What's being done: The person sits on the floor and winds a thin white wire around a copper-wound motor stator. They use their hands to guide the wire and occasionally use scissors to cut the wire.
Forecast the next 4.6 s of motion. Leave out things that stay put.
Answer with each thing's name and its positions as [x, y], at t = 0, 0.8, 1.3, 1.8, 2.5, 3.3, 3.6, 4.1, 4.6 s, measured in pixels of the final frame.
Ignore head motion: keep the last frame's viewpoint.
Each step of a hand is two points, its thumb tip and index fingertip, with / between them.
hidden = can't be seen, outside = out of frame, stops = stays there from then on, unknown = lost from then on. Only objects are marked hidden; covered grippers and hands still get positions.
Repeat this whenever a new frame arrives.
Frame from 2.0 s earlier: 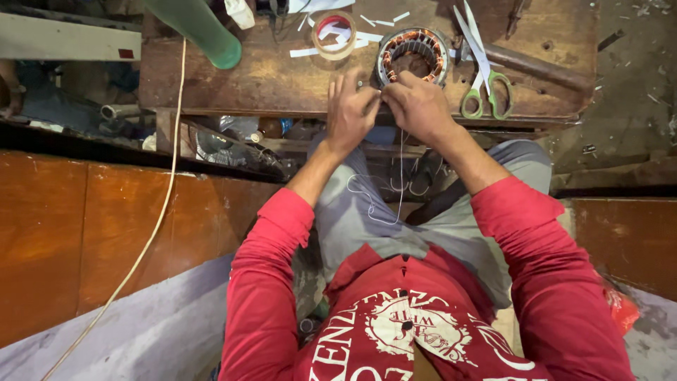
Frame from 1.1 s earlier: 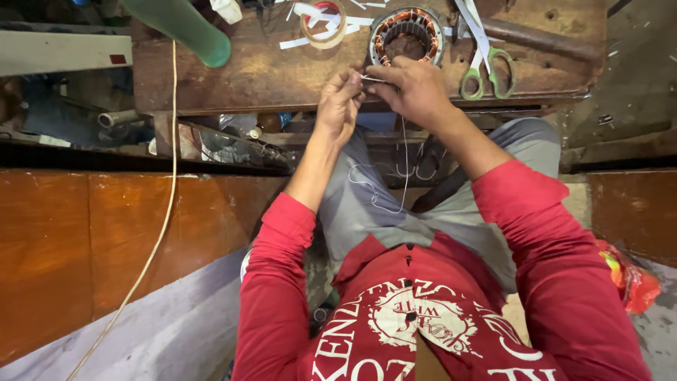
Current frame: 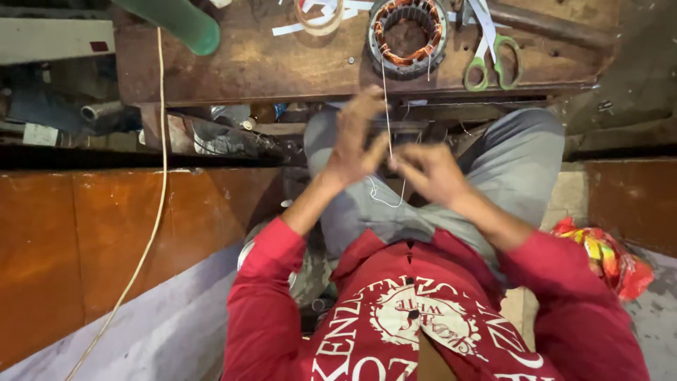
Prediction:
thin white wire: [390, 148] [207, 193] [420, 225] [402, 200] [394, 173] [392, 180] [389, 177] [350, 149] [345, 147]
left hand: [381, 140]/[384, 119] [196, 262]/[172, 242] [405, 238]/[409, 224] [307, 178]/[297, 168] [384, 134]/[399, 140] [354, 135]/[374, 135] [348, 136]/[366, 137] [352, 159]/[364, 163] [351, 157]/[362, 161]
right hand: [392, 164]/[392, 162] [593, 209]/[579, 208] [446, 229]/[436, 223] [508, 194]/[500, 193] [408, 193]/[399, 177] [419, 193]/[414, 199] [414, 188]/[411, 185] [335, 117]/[345, 72] [343, 117]/[334, 108]

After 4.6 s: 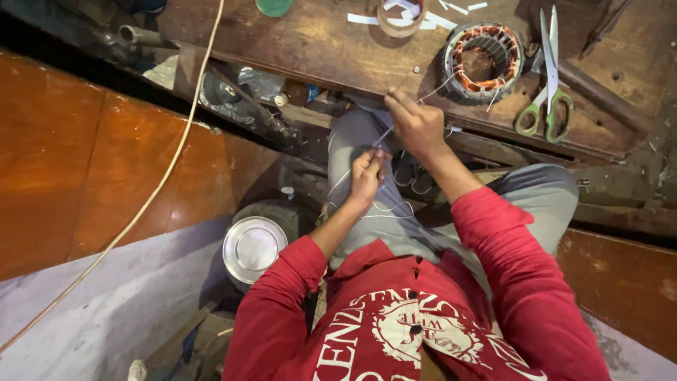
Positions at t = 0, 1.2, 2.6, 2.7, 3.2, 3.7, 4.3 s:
thin white wire: [381, 139] [386, 200] [384, 189] [379, 192] [378, 193] [399, 171] [404, 155]
left hand: [379, 150]/[389, 158] [391, 163]/[394, 154] [391, 154]/[398, 145] [392, 155]/[400, 148] [391, 159]/[398, 149] [393, 169]/[394, 166] [394, 158]/[398, 159]
right hand: [392, 107]/[388, 95] [410, 168]/[408, 168] [401, 184]/[396, 184] [397, 190]/[391, 191] [398, 184]/[393, 184] [413, 170]/[408, 172] [412, 165]/[417, 161]

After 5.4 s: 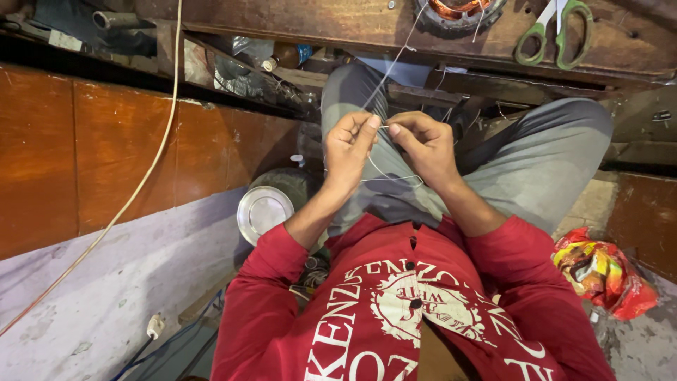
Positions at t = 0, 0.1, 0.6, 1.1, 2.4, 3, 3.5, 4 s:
left hand: [375, 121]/[378, 122] [379, 126]/[381, 124] [376, 122]/[383, 121] [374, 135]/[373, 128] [380, 134]/[383, 133] [379, 138]/[378, 138] [379, 135]/[381, 137] [384, 140]/[384, 137]
right hand: [394, 128]/[390, 125] [400, 122]/[396, 119] [388, 133]/[390, 126] [405, 118]/[407, 113] [391, 133]/[387, 126] [392, 138]/[398, 130] [389, 138]/[391, 130] [403, 132]/[409, 127]

